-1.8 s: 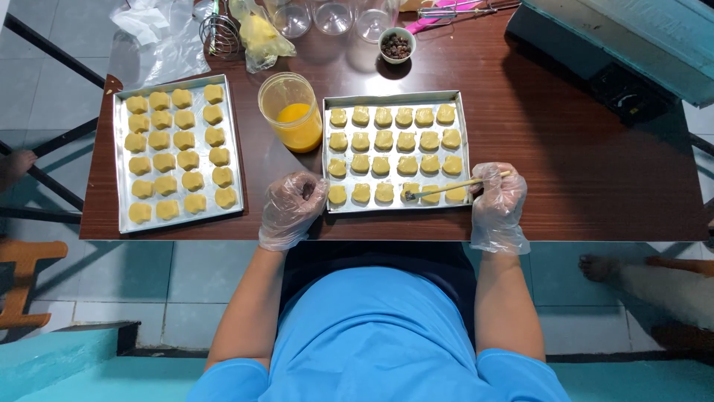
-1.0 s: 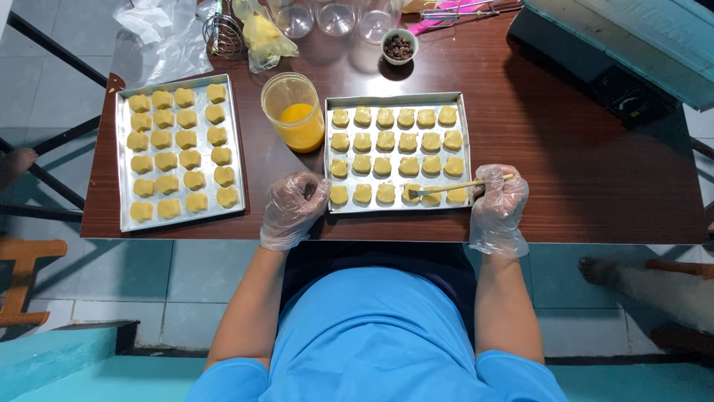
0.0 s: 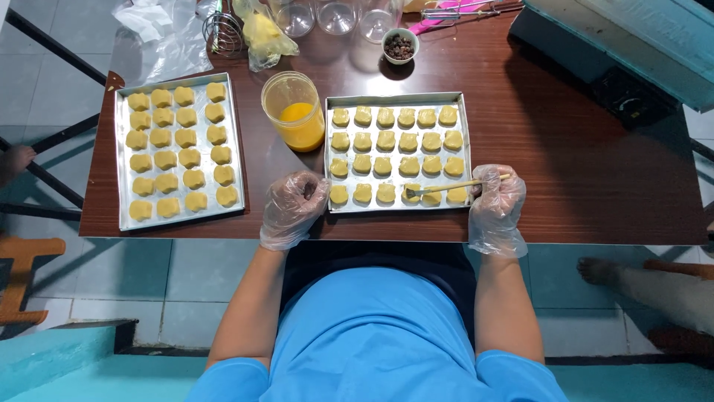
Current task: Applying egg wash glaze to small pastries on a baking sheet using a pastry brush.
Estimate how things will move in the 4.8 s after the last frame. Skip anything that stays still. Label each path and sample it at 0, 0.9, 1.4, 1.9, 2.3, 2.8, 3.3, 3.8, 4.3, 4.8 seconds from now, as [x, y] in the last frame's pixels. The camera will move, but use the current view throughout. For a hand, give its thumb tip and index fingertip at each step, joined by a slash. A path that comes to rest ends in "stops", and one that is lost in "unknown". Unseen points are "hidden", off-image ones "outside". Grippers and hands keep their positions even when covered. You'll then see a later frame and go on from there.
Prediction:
right hand: [488, 161]/[477, 174] [504, 166]/[486, 176] [508, 169]/[492, 183] [514, 167]/[494, 181] [505, 166]/[488, 186] [511, 168]/[492, 185] [514, 168]/[494, 186] [508, 166]/[492, 185] [513, 165]/[494, 183] [518, 167]/[497, 183]

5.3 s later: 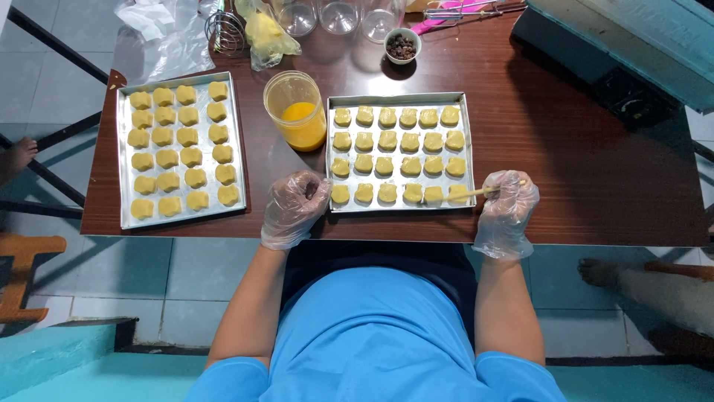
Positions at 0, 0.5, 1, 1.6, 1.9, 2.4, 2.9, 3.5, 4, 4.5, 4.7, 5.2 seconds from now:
wooden-handled pastry brush: [473, 193] [471, 178] [469, 190] [472, 186] [468, 191] [470, 190] [467, 186] [466, 181] [466, 191] [462, 177] [463, 187] [463, 188]
left hand: [331, 178]/[322, 187] [330, 178]/[321, 187] [331, 179]/[322, 188] [337, 322]/[338, 306] [295, 246]/[284, 265] [312, 165]/[302, 190] [303, 175]/[296, 185] [303, 176]/[300, 178] stops
right hand: [516, 169]/[497, 191] [520, 169]/[498, 182] [513, 169]/[495, 187] [515, 175]/[498, 183] [508, 169]/[490, 188] [516, 167]/[494, 186] [512, 166]/[491, 184] [505, 163]/[488, 181] [498, 165]/[484, 186] [499, 162]/[484, 178] [501, 162]/[486, 179] [492, 165]/[480, 181]

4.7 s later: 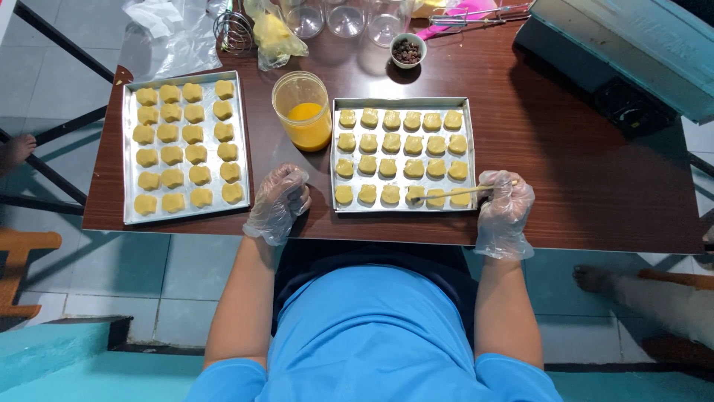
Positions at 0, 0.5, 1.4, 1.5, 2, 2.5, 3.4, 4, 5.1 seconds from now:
wooden-handled pastry brush: [464, 191] [463, 191] [464, 192] [463, 192] [464, 193] [475, 181] [473, 184] [473, 183] [475, 190]
right hand: [501, 167]/[487, 183] [492, 170]/[481, 185] [496, 168]/[479, 189] [501, 167]/[485, 188] [501, 168]/[485, 190] [520, 168]/[497, 186] [517, 167]/[497, 187] [517, 168]/[496, 187] [527, 172]/[500, 190]

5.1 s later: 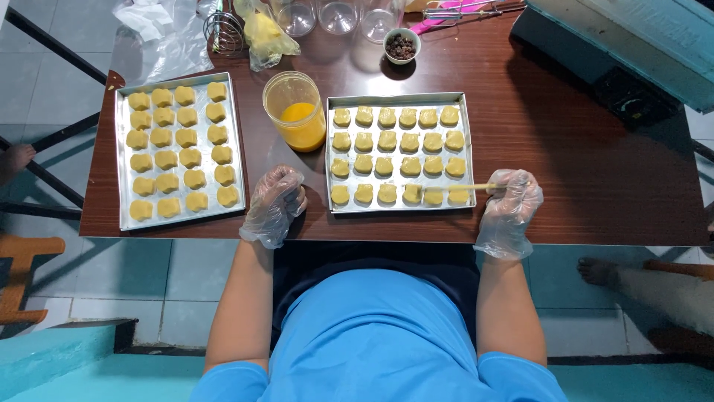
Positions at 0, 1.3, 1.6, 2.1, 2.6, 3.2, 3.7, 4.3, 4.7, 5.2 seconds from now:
wooden-handled pastry brush: [473, 186] [438, 194] [438, 194] [434, 189] [435, 188] [435, 198] [432, 193] [432, 193] [439, 198] [415, 194]
left hand: [298, 176]/[292, 181] [334, 197]/[331, 193] stops
right hand: [526, 168]/[498, 186] [481, 183]/[456, 198] [478, 183]/[458, 199] [468, 180]/[452, 195] [473, 183]/[453, 196] [470, 184]/[451, 197] [464, 185]/[447, 195] [463, 186]/[446, 197] [480, 187]/[456, 200] [441, 206]/[430, 198]

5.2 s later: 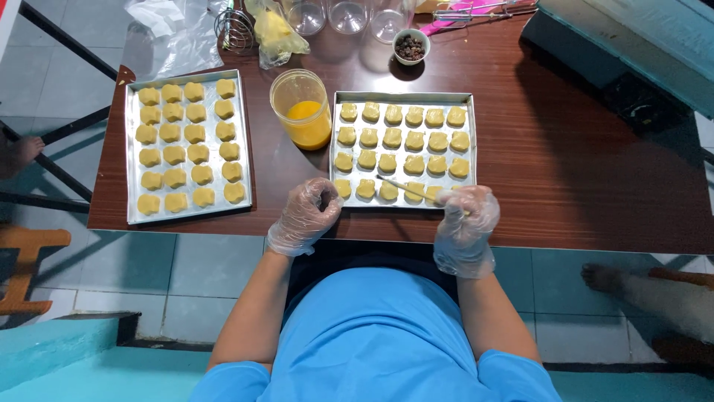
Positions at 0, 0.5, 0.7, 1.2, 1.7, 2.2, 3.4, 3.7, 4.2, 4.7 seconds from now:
wooden-handled pastry brush: [422, 194] [414, 193] [415, 200] [408, 202] [407, 194] [415, 200] [387, 192] [384, 193] [376, 205] [409, 203]
right hand: [448, 207]/[437, 199] [444, 204]/[426, 199] [450, 207]/[431, 204] [432, 210]/[419, 207] [431, 206]/[419, 199] [449, 206]/[431, 207] [413, 204]/[405, 200] [408, 209]/[402, 204] [397, 213]/[395, 215] [442, 209]/[426, 209]

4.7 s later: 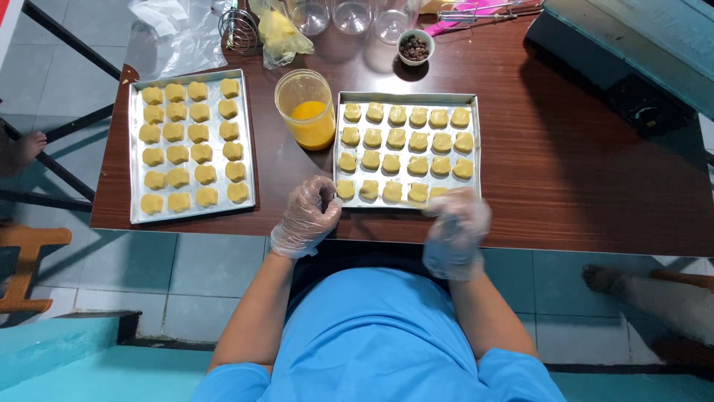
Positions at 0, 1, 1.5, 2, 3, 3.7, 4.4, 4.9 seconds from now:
wooden-handled pastry brush: [413, 205] [482, 209] [485, 200] [488, 198] [489, 199] [481, 197] [494, 194] [495, 195]
right hand: [446, 212]/[430, 212] [541, 208]/[504, 214] [542, 199]/[505, 207] [551, 200]/[514, 210] [549, 201]/[512, 209] [543, 191]/[508, 205] [556, 190]/[523, 206] [553, 187]/[524, 206]

